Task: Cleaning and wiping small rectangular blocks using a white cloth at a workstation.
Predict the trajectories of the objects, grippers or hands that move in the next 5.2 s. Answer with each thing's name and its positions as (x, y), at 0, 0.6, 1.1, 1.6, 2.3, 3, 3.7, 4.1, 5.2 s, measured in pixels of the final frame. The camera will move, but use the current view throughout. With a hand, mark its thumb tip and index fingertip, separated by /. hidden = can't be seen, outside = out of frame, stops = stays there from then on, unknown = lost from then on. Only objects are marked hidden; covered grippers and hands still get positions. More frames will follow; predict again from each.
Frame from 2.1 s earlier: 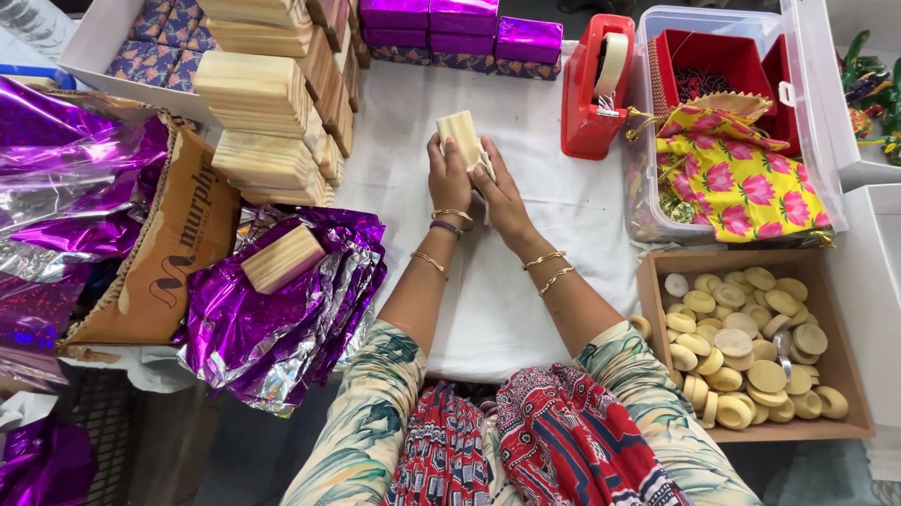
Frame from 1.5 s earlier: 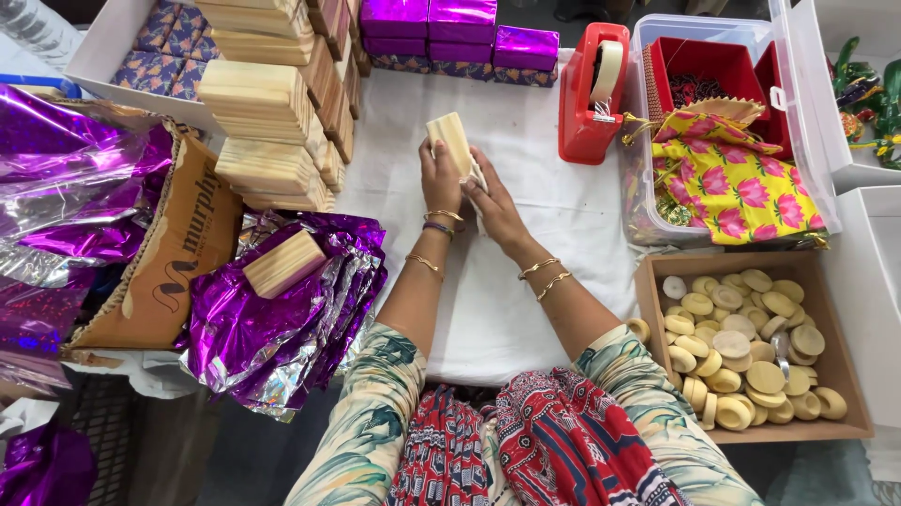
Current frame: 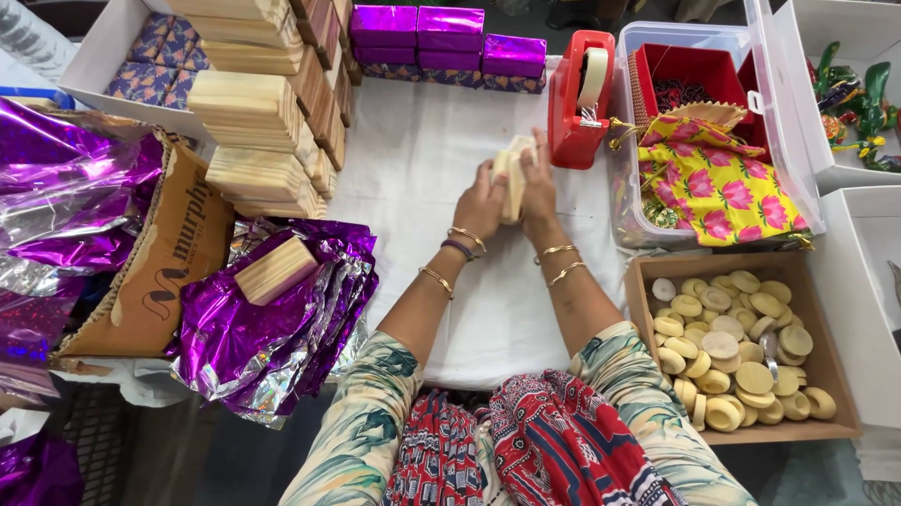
pale wooden block: (508, 186) (512, 184) (498, 174) (524, 189) (519, 195) (516, 192) (488, 175) (453, 161) (458, 158)
white cloth: (522, 149) (527, 149) (514, 157) (538, 148) (540, 160) (529, 160) (503, 162) (472, 187) (461, 213)
left hand: (494, 172)/(485, 158) (506, 174)/(494, 158) (488, 166)/(477, 154) (510, 178)/(497, 159) (514, 189)/(504, 168) (506, 183)/(494, 163) (475, 167)/(467, 151) (436, 157)/(434, 147) (444, 162)/(456, 156)
right hand: (521, 150)/(527, 126) (530, 149)/(536, 126) (508, 158)/(515, 133) (535, 150)/(544, 125) (545, 158)/(543, 140) (537, 161)/(533, 142) (497, 164)/(497, 142) (463, 184)/(469, 153) (463, 193)/(473, 143)

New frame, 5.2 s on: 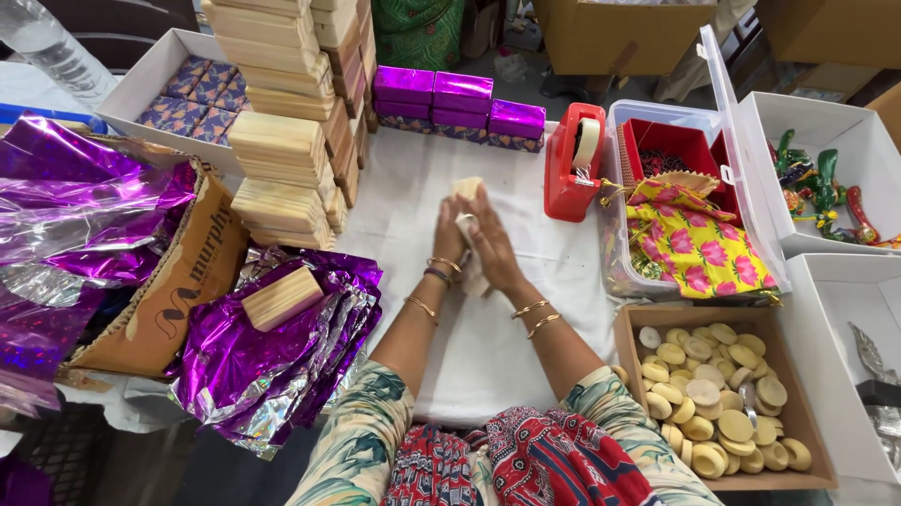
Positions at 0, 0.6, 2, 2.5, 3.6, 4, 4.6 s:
pale wooden block: (466, 195) (484, 204) (456, 199) (447, 199) (450, 206) (490, 228) (494, 232)
white cloth: (470, 242) (488, 230) (467, 227) (457, 228) (462, 210) (501, 208) (506, 207)
left hand: (453, 198)/(463, 194) (464, 199)/(480, 199) (445, 191)/(463, 191) (435, 193)/(465, 192) (436, 191)/(455, 183) (474, 205)/(484, 196) (485, 203)/(489, 201)
right hand: (474, 224)/(485, 182) (492, 217)/(506, 176) (476, 222)/(477, 202) (460, 231)/(471, 188) (467, 230)/(468, 191) (492, 205)/(496, 198) (499, 206)/(498, 199)

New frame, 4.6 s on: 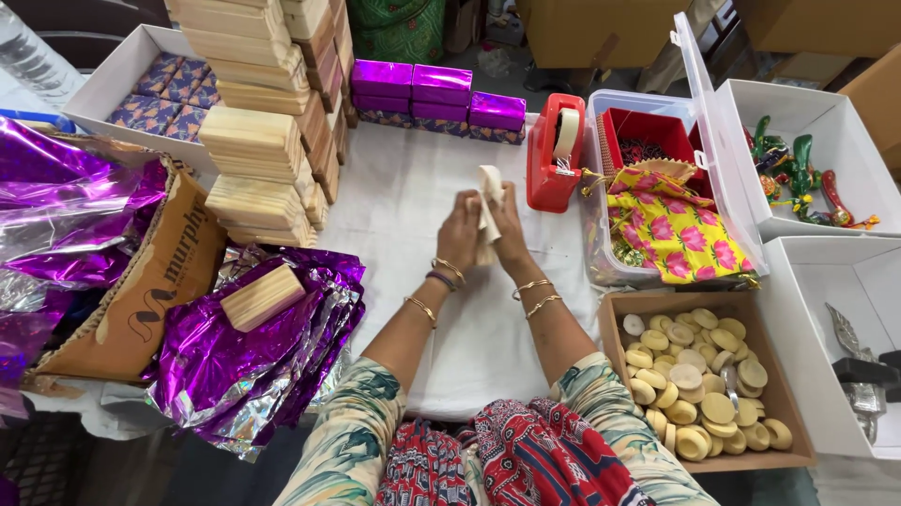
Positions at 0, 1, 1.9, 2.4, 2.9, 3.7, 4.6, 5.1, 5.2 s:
pale wooden block: (480, 225) (508, 236) (459, 201) (452, 206) (453, 205) (468, 202) (484, 205) (475, 212) (480, 215)
white cloth: (490, 200) (522, 195) (465, 218) (467, 223) (453, 230) (502, 188) (451, 210) (468, 207) (489, 195)
left hand: (470, 196)/(474, 195) (505, 209)/(499, 179) (437, 186)/(461, 178) (445, 185)/(459, 174) (443, 190)/(457, 180) (471, 205)/(454, 183) (465, 224)/(460, 205) (473, 226)/(467, 206) (482, 233)/(472, 207)
right hand: (483, 198)/(482, 192) (520, 192)/(510, 191) (458, 214)/(468, 208) (462, 214)/(479, 217) (456, 220)/(470, 221) (503, 195)/(497, 188) (461, 226)/(457, 200) (472, 220)/(471, 194) (489, 209)/(493, 185)

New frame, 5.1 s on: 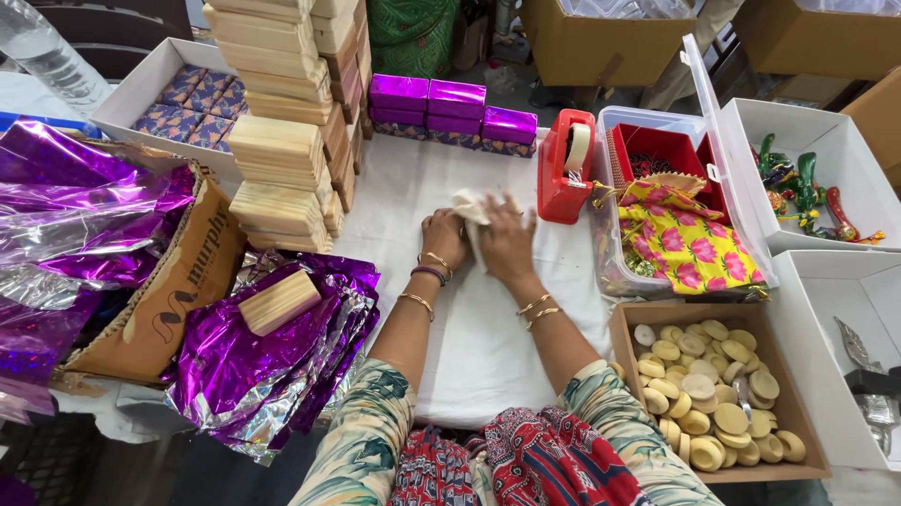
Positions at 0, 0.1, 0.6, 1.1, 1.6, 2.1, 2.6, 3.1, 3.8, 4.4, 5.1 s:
white cloth: (472, 214) (493, 202) (486, 203) (457, 217) (465, 216) (500, 199) (494, 200) (466, 213) (500, 196) (454, 214) (469, 206)
right hand: (476, 226)/(475, 201) (493, 216)/(497, 193) (493, 220)/(498, 195) (478, 229)/(477, 203) (477, 229)/(474, 205) (501, 214)/(501, 193) (504, 213)/(506, 190) (488, 225)/(484, 199) (509, 216)/(511, 191) (472, 230)/(470, 200) (488, 218)/(491, 193)

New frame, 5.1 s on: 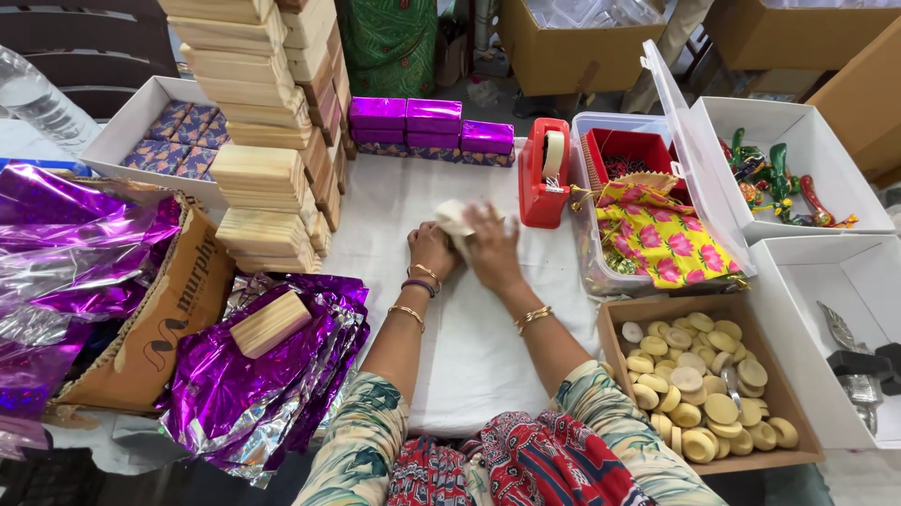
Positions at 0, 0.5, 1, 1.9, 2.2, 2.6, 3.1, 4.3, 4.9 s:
white cloth: (453, 219) (445, 225) (486, 206) (480, 207) (480, 205) (480, 211) (483, 212) (481, 210) (464, 237)
left hand: (468, 247)/(455, 225) (464, 247)/(458, 227) (484, 257)/(466, 212) (475, 257)/(453, 230) (471, 250)/(454, 227) (476, 249)/(457, 226) (479, 253)/(459, 228) (481, 257)/(459, 230) (471, 249)/(458, 232)
right hand: (473, 230)/(474, 205) (466, 238)/(460, 212) (501, 221)/(502, 195) (488, 226)/(490, 204) (481, 227)/(485, 205) (482, 232)/(484, 210) (485, 232)/(489, 210) (488, 228)/(488, 211) (467, 245)/(464, 231)

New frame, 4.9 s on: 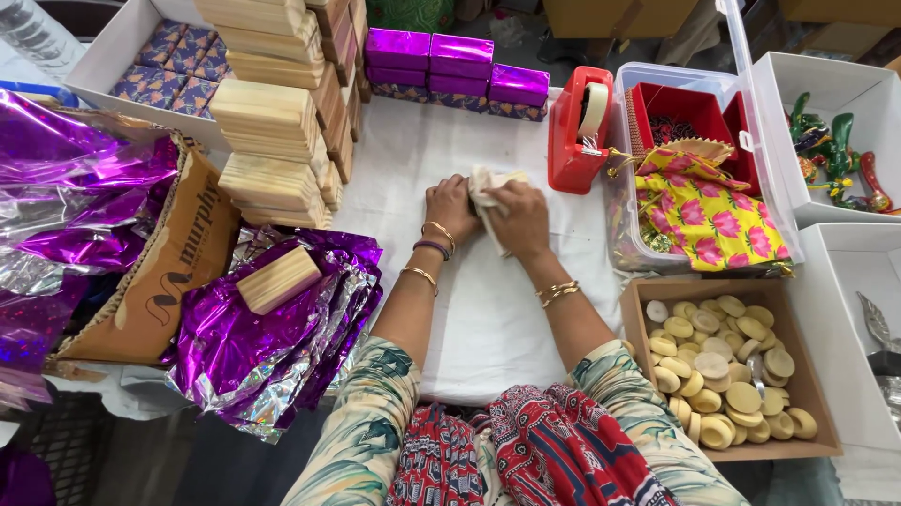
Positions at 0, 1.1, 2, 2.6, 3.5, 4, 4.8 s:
white cloth: (484, 197) (486, 201) (482, 200) (498, 191) (508, 177) (524, 176) (523, 186)
left hand: (489, 209)/(476, 189) (493, 209)/(476, 189) (483, 205)/(474, 184) (492, 206)/(475, 187) (503, 213)/(487, 191) (499, 217)/(488, 189) (498, 226)/(492, 203)
right hand: (487, 205)/(486, 190) (497, 203)/(496, 186) (487, 203)/(490, 195) (496, 201)/(495, 189) (511, 191)/(514, 174) (511, 190)/(515, 179) (510, 195)/(515, 181)

